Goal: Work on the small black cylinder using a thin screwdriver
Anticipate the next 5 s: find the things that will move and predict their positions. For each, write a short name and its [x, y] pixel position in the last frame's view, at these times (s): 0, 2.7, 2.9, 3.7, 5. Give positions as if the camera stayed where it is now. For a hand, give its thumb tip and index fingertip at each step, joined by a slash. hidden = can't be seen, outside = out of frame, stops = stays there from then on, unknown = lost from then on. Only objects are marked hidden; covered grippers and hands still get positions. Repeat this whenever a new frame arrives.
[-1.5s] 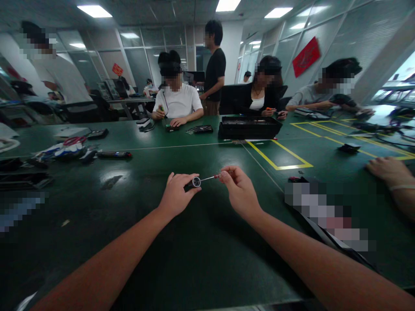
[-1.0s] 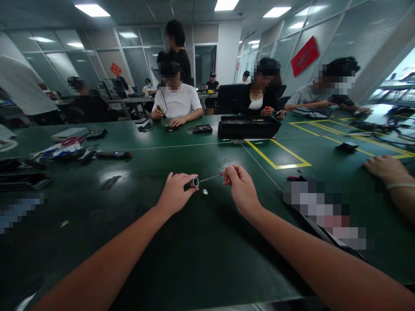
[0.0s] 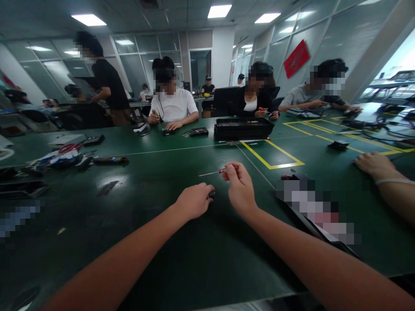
small black cylinder with silver rim: [211, 192] hidden hidden hidden [181, 189]
thin screwdriver with red handle: [217, 172] [212, 178] [212, 178] [212, 178] [204, 183]
right hand: [229, 165]/[225, 168] [218, 170]/[215, 174] [218, 170]/[215, 174] [218, 170]/[215, 174] [210, 178]/[207, 178]

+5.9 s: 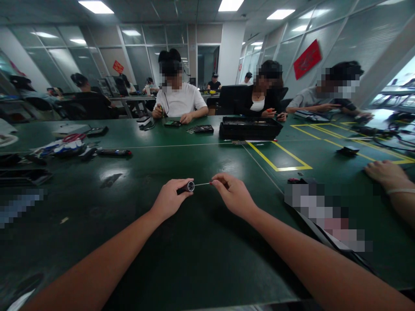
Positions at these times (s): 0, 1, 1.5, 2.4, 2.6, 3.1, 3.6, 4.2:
small black cylinder with silver rim: [187, 187] [186, 187] [189, 189] [190, 189] [190, 188] [192, 184] [186, 178] [205, 176]
thin screwdriver with red handle: [211, 182] [211, 185] [212, 186] [213, 186] [211, 181] [219, 176] [226, 169] [230, 167]
small round metal insert: hidden hidden hidden hidden hidden [201, 189] [201, 189] [209, 178]
left hand: [189, 192]/[194, 180] [190, 193]/[193, 180] [193, 194]/[196, 182] [193, 195]/[197, 182] [194, 193]/[197, 181] [195, 190]/[197, 178] [192, 181]/[191, 169] [211, 182]/[209, 178]
right hand: [214, 180]/[210, 183] [214, 183]/[208, 176] [214, 183]/[211, 176] [220, 178]/[215, 175] [218, 176]/[217, 175] [228, 169]/[225, 173] [239, 164]/[234, 165] [242, 164]/[235, 164]

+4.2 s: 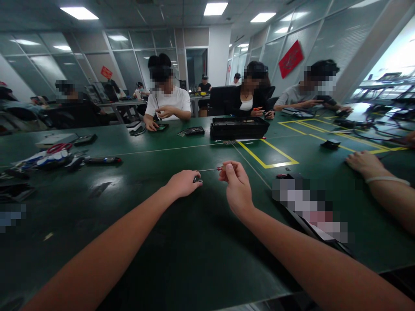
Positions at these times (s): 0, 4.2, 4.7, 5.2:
small black cylinder with silver rim: [196, 179] hidden hidden [36, 205]
thin screwdriver with red handle: [217, 168] [209, 177] stops
right hand: [228, 165]/[222, 165] [216, 169]/[212, 172] stops

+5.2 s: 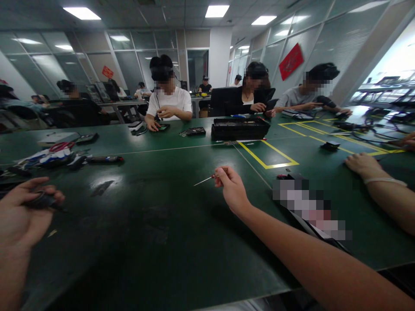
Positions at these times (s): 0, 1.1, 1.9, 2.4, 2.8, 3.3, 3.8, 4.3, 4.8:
small black cylinder with silver rim: [43, 201] [182, 187] [182, 184] [184, 187] stops
thin screwdriver with red handle: [211, 177] [210, 179] [202, 181] [203, 185] stops
left hand: [51, 190]/[55, 179] [182, 193]/[187, 182] [186, 190]/[188, 177] [187, 192]/[191, 179] [188, 192]/[192, 181] [187, 192]/[190, 180] [185, 190]/[189, 178] [188, 192]/[192, 180] [187, 192]/[192, 181]
right hand: [218, 169]/[214, 172] [216, 170]/[211, 174] [209, 178]/[204, 177] [205, 178]/[217, 197] [204, 180]/[219, 198] [203, 183]/[215, 195] [202, 185]/[200, 176] [207, 181]/[203, 181] [209, 177]/[204, 176]

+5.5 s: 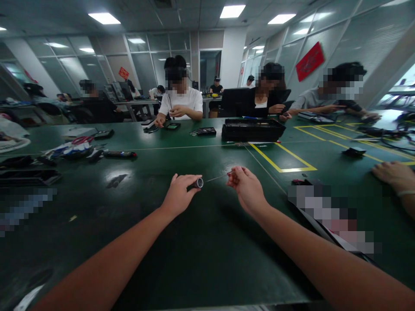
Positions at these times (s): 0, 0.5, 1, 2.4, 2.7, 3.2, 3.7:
small black cylinder with silver rim: [196, 183] [197, 184] [195, 183] [194, 181] [191, 178] [200, 199] [206, 203]
small round metal insert: hidden hidden hidden [204, 180] [211, 204] [212, 204] hidden
left hand: [197, 187]/[202, 176] [197, 188]/[203, 177] [196, 185]/[202, 176] [198, 188]/[200, 175] [196, 184]/[194, 170] [210, 202]/[210, 198] [212, 207]/[211, 203]
right hand: [234, 165]/[231, 170] [226, 171]/[223, 172] [225, 171]/[222, 174] [232, 169]/[228, 171] [234, 168]/[231, 169] [234, 169]/[231, 169] [231, 170]/[228, 171]

